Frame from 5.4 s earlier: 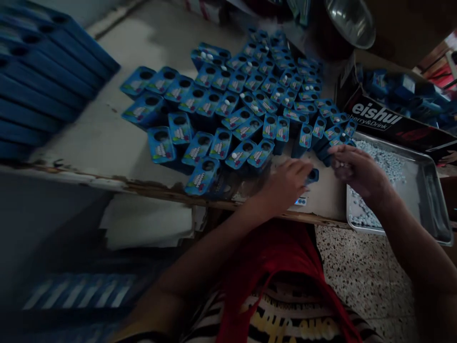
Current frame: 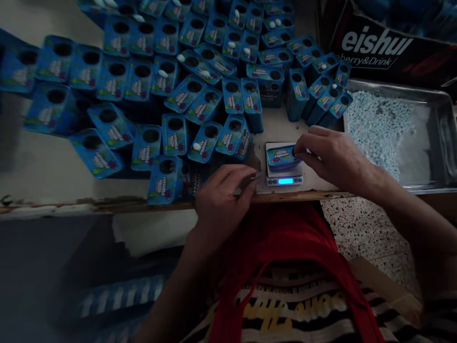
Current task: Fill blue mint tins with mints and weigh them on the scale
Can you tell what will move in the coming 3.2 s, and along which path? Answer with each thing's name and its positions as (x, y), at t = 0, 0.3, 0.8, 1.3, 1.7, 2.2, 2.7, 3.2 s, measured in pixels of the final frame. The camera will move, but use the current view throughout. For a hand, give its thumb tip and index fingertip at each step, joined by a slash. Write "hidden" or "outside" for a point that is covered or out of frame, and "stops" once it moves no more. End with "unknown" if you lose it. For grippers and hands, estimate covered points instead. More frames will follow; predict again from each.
blue mint tin: (283, 156) (283, 156) (283, 156) (283, 156) (283, 156) (288, 154) (320, 140) (308, 146)
left hand: (252, 178)/(255, 172) (251, 179)/(255, 171) (252, 183)/(255, 174) (248, 181)/(251, 170) (266, 171)/(257, 138) (281, 169)/(279, 134) (312, 158)/(335, 151) (317, 152)/(305, 139)
right hand: (299, 151)/(296, 156) (306, 149)/(292, 156) (304, 148)/(292, 157) (345, 151)/(348, 148) (316, 149)/(317, 146) (312, 140)/(302, 137) (351, 141)/(331, 147) (333, 142)/(326, 143)

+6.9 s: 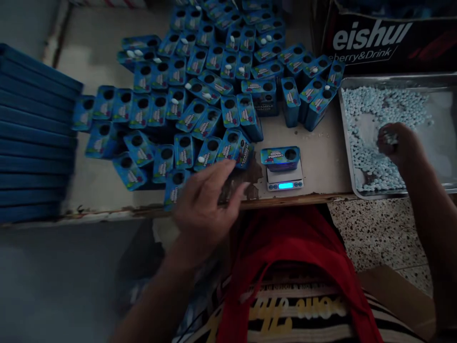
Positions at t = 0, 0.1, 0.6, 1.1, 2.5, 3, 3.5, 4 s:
blue mint tin: (280, 157) (280, 157) (352, 142) (366, 144) (281, 160) (281, 160) (281, 160) (325, 148)
handful of white mints: hidden (400, 139) (409, 127) (412, 129) (326, 132) (305, 138) (308, 135) hidden
left hand: (245, 185)/(227, 162) (267, 181)/(248, 154) (346, 155)/(343, 135) (362, 155)/(361, 136) (264, 178)/(255, 161) (254, 174)/(238, 152) (272, 177)/(244, 148) (317, 161)/(336, 155)

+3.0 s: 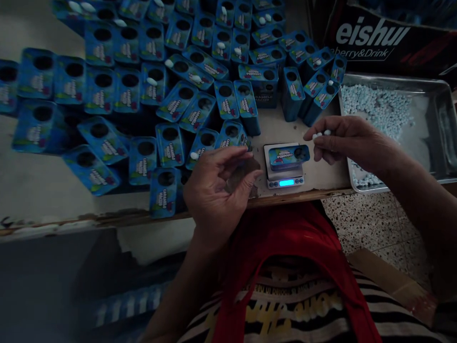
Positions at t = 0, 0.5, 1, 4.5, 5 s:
blue mint tin: (288, 156) (288, 156) (332, 146) hidden outside
blue mint tin: (84, 10) (84, 10) (84, 10) (84, 10) (98, 9)
left hand: (262, 172)/(248, 148) (280, 175)/(252, 143) (324, 158)/(343, 153) unknown
right hand: (304, 140)/(306, 140) (311, 136)/(312, 137) (367, 137)/(358, 136) unknown

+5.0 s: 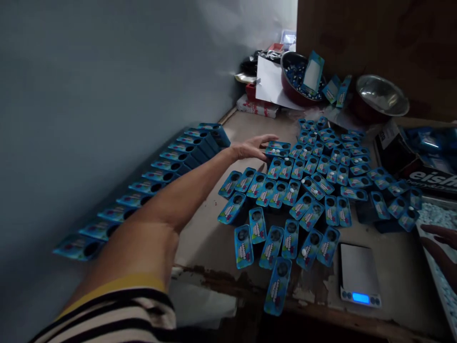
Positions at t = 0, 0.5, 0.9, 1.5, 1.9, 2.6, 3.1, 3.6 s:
blue mint tin: (277, 153) (331, 172) (432, 207) (414, 264) (385, 268) (374, 268) (374, 268) (371, 265)
blue mint tin: (279, 146) (333, 158) (430, 181) (405, 242) (411, 247) stops

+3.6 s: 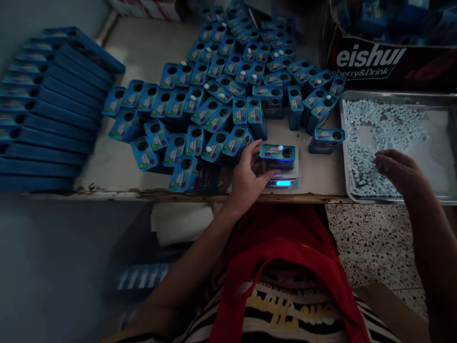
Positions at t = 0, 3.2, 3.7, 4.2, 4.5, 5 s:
blue mint tin: (328, 138) (283, 156) (283, 154) (283, 154) (283, 154) (336, 148)
handful of white mints: hidden hidden hidden hidden (400, 158) (398, 135)
right hand: (375, 155)/(375, 159) (279, 165)/(282, 148) (360, 184)/(367, 154) (382, 143)/(382, 143) (396, 138)/(390, 155) (423, 107)/(385, 126)

